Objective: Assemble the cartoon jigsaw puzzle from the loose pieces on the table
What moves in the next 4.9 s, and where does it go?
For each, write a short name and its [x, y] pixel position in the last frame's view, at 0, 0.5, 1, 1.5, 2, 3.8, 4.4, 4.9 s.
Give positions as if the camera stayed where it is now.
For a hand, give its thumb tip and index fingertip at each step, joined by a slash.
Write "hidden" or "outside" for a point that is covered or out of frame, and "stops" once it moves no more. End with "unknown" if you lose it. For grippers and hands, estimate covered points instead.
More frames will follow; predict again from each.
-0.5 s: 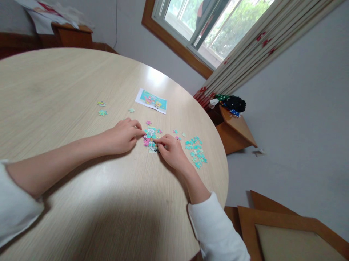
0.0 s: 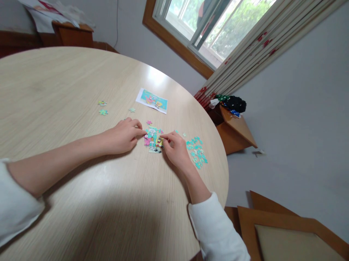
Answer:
partly assembled cartoon puzzle section: [154, 141] [154, 141] [154, 141] [154, 141] [154, 141] [157, 142] [158, 144] [159, 146]
teal and pink puzzle piece: [160, 131] [162, 131] [166, 133] [168, 135] [171, 137] stops
left hand: [136, 138]/[145, 139] [137, 137]/[146, 139] [137, 136]/[145, 139] [137, 138]/[145, 140] [137, 139]/[144, 141] [138, 143]/[149, 146] unknown
right hand: [164, 139]/[157, 139] [168, 142]/[158, 133] [170, 141]/[162, 138] [171, 138]/[165, 136] [173, 140]/[168, 140] [176, 139]/[172, 136] [174, 139]/[174, 140] [174, 138]/[172, 137]

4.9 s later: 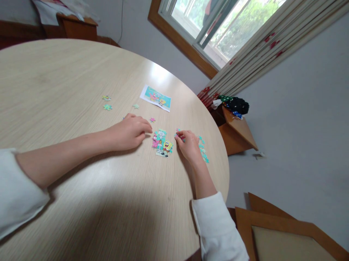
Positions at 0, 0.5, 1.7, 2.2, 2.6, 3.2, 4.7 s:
left hand: [144, 134]/[151, 138] [144, 129]/[147, 134] [143, 128]/[147, 132] stops

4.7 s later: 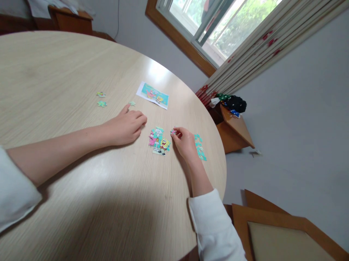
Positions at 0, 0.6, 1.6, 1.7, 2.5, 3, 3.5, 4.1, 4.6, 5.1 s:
left hand: [141, 128]/[145, 127] [139, 125]/[143, 127] [143, 125]/[139, 127] stops

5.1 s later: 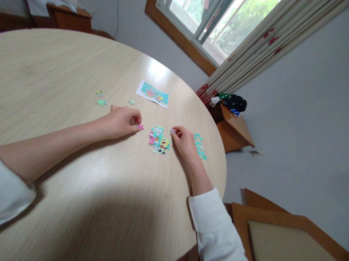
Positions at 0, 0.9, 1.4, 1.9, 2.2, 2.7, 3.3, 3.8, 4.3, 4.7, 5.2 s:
pink puzzle piece: [140, 127] [143, 122] [144, 122] [143, 124] [143, 126] [144, 127] [147, 131] [148, 136] [147, 139] stops
left hand: [142, 127]/[138, 127] [143, 121]/[146, 122] [143, 122]/[146, 121] [143, 123]/[145, 125] [141, 124]/[145, 126] [143, 125]/[144, 128] [144, 130]/[145, 131] [143, 134]/[146, 137] [142, 136]/[145, 139] [143, 138]/[145, 141] [144, 140]/[145, 142]

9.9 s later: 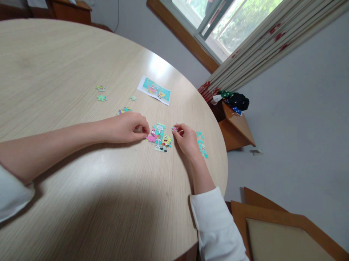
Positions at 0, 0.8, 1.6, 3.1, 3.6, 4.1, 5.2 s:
left hand: [146, 135]/[147, 138] [140, 135]/[150, 141] [139, 135]/[151, 138] [140, 131]/[145, 138] [142, 132]/[146, 138] [141, 129]/[145, 137] [139, 128]/[144, 135]
right hand: [173, 131]/[172, 128] [174, 131]/[172, 128] [173, 131]/[172, 129] [174, 130]/[175, 131] [175, 128]/[176, 131] [177, 127]/[177, 129] [178, 127]/[175, 122]

